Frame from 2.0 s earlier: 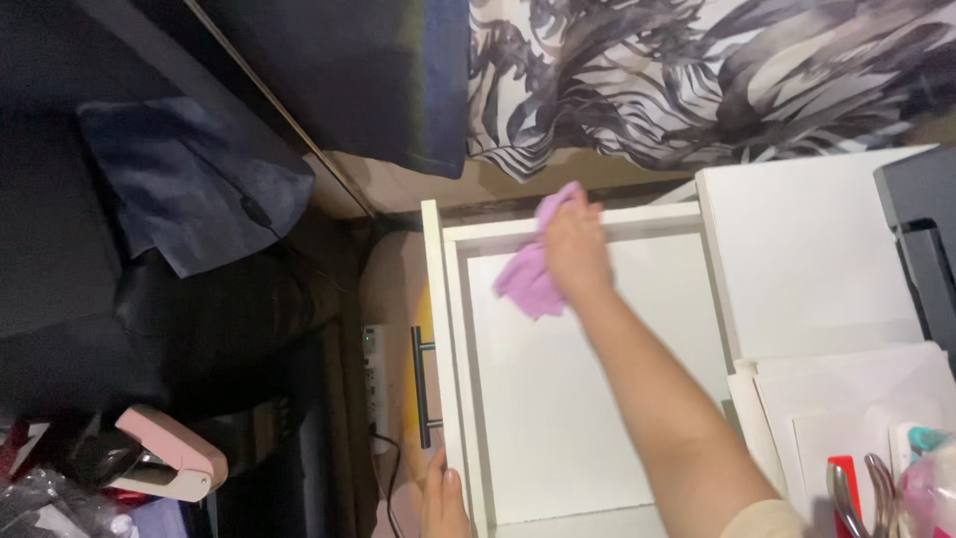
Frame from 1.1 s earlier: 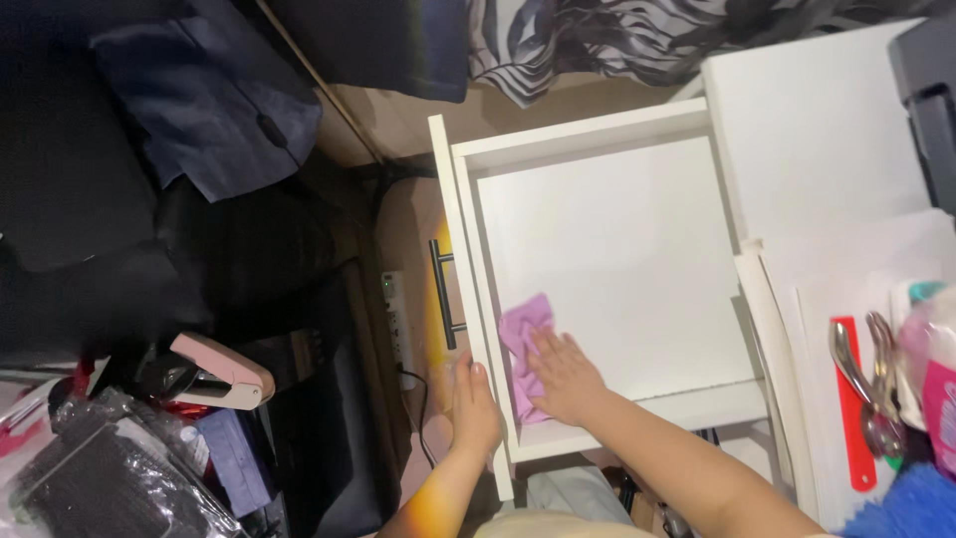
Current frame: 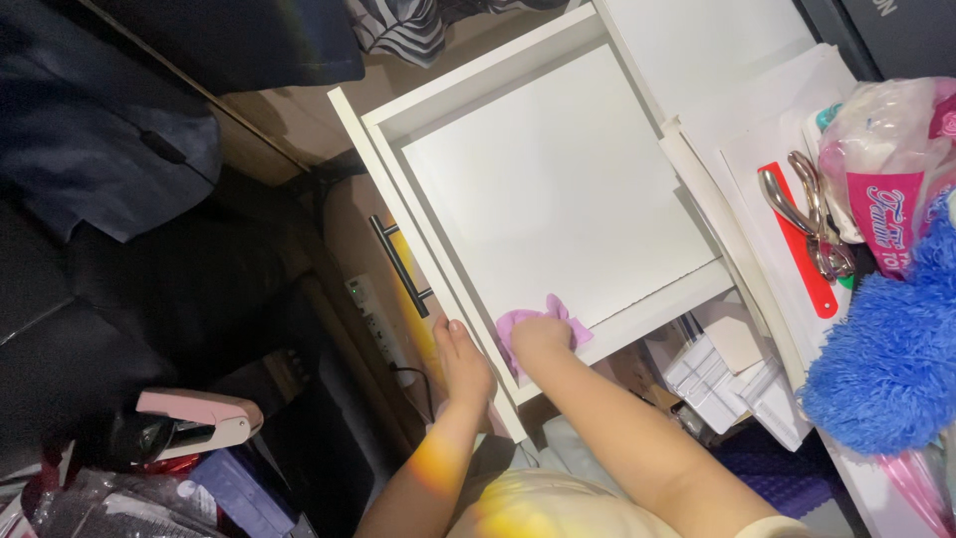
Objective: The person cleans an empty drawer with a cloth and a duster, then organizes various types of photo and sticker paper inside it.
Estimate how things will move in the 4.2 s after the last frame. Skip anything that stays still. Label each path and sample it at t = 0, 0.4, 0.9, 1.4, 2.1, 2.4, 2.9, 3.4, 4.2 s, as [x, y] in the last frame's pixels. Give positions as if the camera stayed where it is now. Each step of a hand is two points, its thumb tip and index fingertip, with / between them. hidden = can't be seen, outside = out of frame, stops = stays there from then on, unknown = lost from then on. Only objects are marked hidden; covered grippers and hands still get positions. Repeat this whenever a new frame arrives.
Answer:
purple cleaning cloth: [541, 329] [514, 328] [456, 196] [612, 219] [593, 181] [484, 146] [432, 187] [507, 303] [474, 220]
right hand: [522, 352]/[529, 350] [513, 360]/[510, 339] [456, 246]/[431, 198] [593, 199]/[600, 179] [610, 138]/[644, 148] [469, 113]/[506, 90] [398, 179]/[387, 146] [516, 361]/[472, 312] [451, 259]/[442, 201]

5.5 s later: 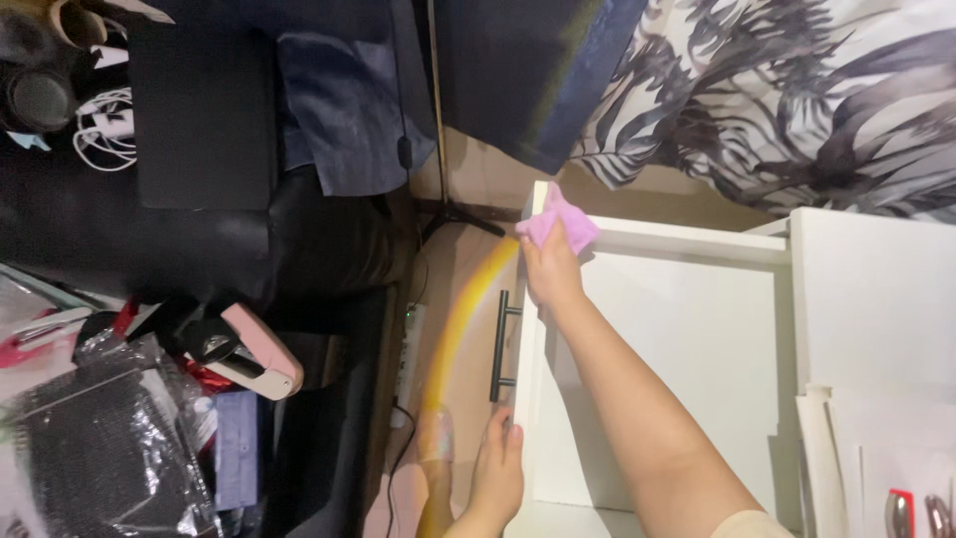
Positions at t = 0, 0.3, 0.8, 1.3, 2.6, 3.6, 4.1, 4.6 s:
purple cleaning cloth: [557, 224] [544, 312] [537, 500] outside [783, 449] [915, 457] stops
blue fluffy duster with red handle: hidden hidden outside outside outside outside [723, 446] [766, 338]
left hand: [514, 439]/[509, 420] [513, 434]/[509, 417] [525, 456]/[529, 452] [526, 480]/[519, 481] outside/[810, 467] outside [527, 450]/[540, 399] [496, 441]/[509, 408]
right hand: [528, 244]/[541, 232] [534, 351]/[550, 327] outside/[532, 510] outside outside outside outside [758, 445]/[755, 425]

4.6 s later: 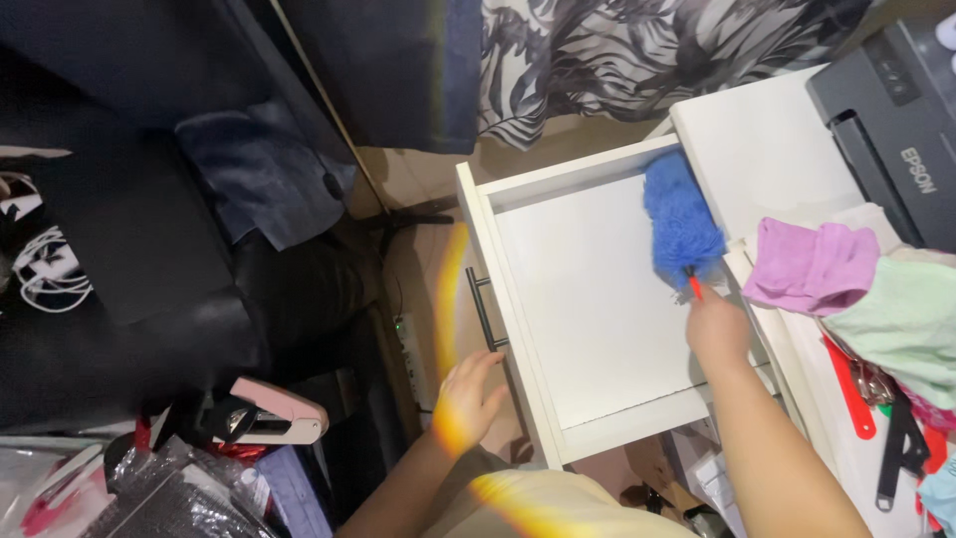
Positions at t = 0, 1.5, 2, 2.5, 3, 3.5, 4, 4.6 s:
blue fluffy duster with red handle: [683, 224] [641, 445] [600, 441] [679, 394] [693, 279] [533, 278] [634, 416] [508, 239]
left hand: [502, 395]/[502, 365] [645, 488]/[628, 441] [566, 424]/[558, 379] [579, 482]/[572, 391] [557, 481]/[566, 389] [531, 408]/[499, 334] [532, 410]/[501, 348] [530, 406]/[500, 348]
right hand: [704, 310]/[698, 296] [690, 374]/[671, 376] [616, 431]/[606, 443] [653, 481]/[637, 457] [667, 288]/[650, 289] [587, 291]/[584, 316] [685, 313]/[679, 335] [603, 264]/[586, 278]

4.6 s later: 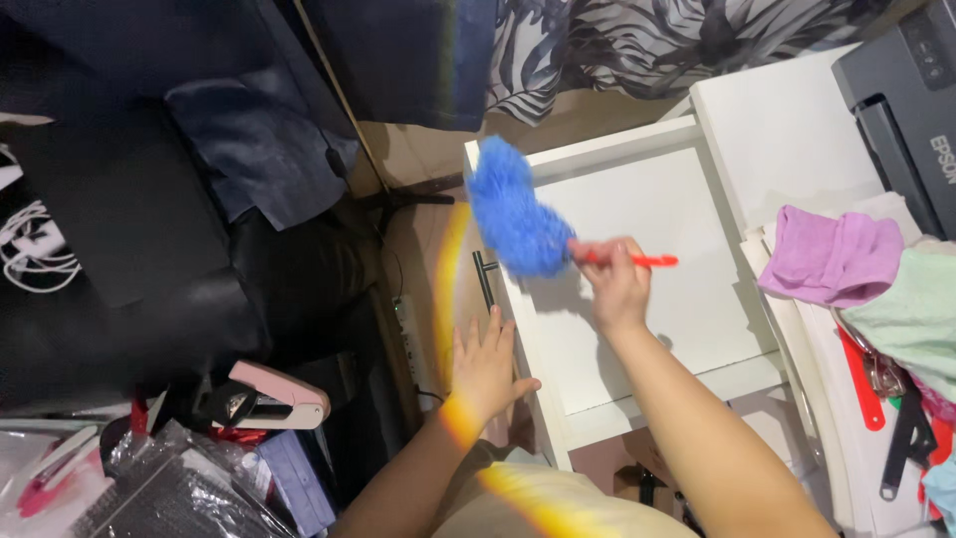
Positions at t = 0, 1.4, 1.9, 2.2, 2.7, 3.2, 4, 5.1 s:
blue fluffy duster with red handle: [521, 221] [636, 369] [578, 307] [616, 293] [548, 254] [621, 310] [599, 340] [493, 309]
left hand: [541, 393]/[510, 333] [500, 351]/[502, 332] [499, 359]/[502, 330] [500, 357]/[503, 324] [497, 351]/[506, 322] [499, 356]/[500, 330] [506, 355]/[502, 337] [523, 416]/[542, 348]
right hand: [622, 249]/[603, 263] [730, 418]/[721, 417] [620, 412]/[591, 409] [655, 395]/[649, 370] [593, 343]/[576, 327] [709, 406]/[687, 372] [679, 429]/[640, 409] [595, 391]/[558, 356]

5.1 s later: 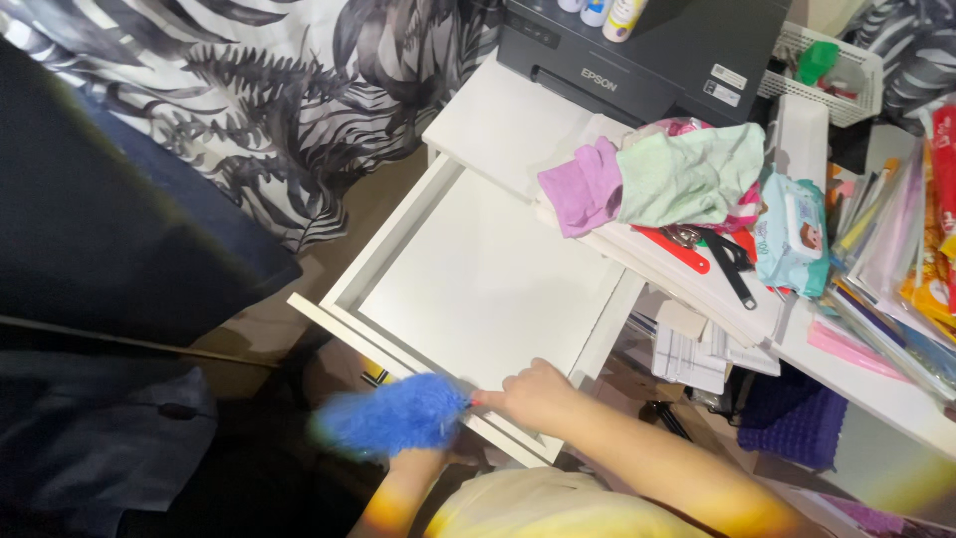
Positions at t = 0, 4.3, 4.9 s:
blue fluffy duster with red handle: [396, 415] [501, 107] [501, 107]
empty white drawer with black handle: [471, 291] [513, 218] [543, 234]
left hand: [488, 473]/[465, 405] [539, 229]/[543, 240] [440, 204]/[438, 201]
right hand: [517, 409]/[474, 405] [592, 364]/[587, 351] [620, 339]/[635, 325]

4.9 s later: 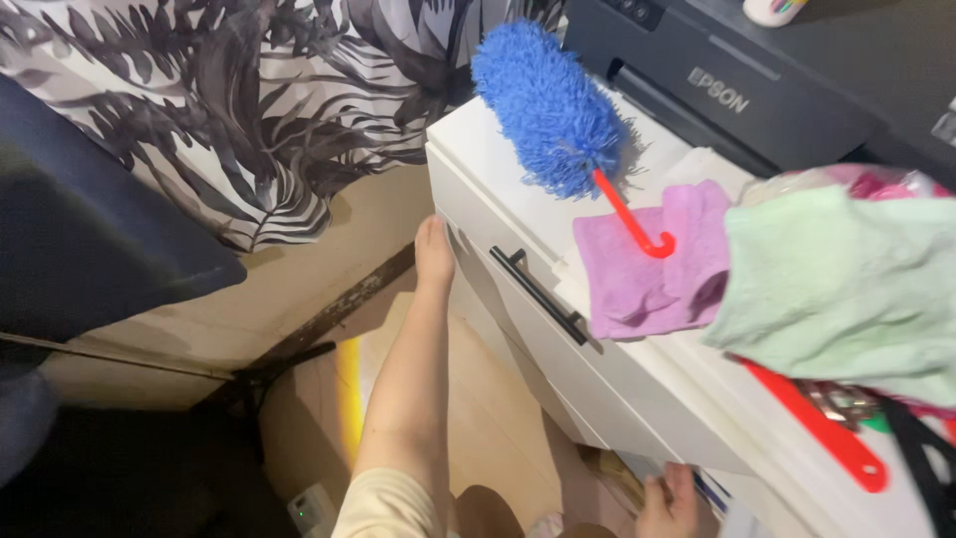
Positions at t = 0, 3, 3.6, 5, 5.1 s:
white drawer of craft supplies: [515, 366] [463, 396] [466, 390] [456, 407] [457, 409]
light blue ribbon bows: hidden [439, 412] [439, 412] [443, 390] [444, 387]
left hand: [433, 226]/[438, 223] [442, 478]/[427, 467] [442, 474]/[426, 469] outside/[459, 522] outside/[460, 522]
right hand: [654, 486]/[683, 469] outside [469, 448]/[458, 443] [470, 398]/[467, 386] [478, 398]/[475, 378]

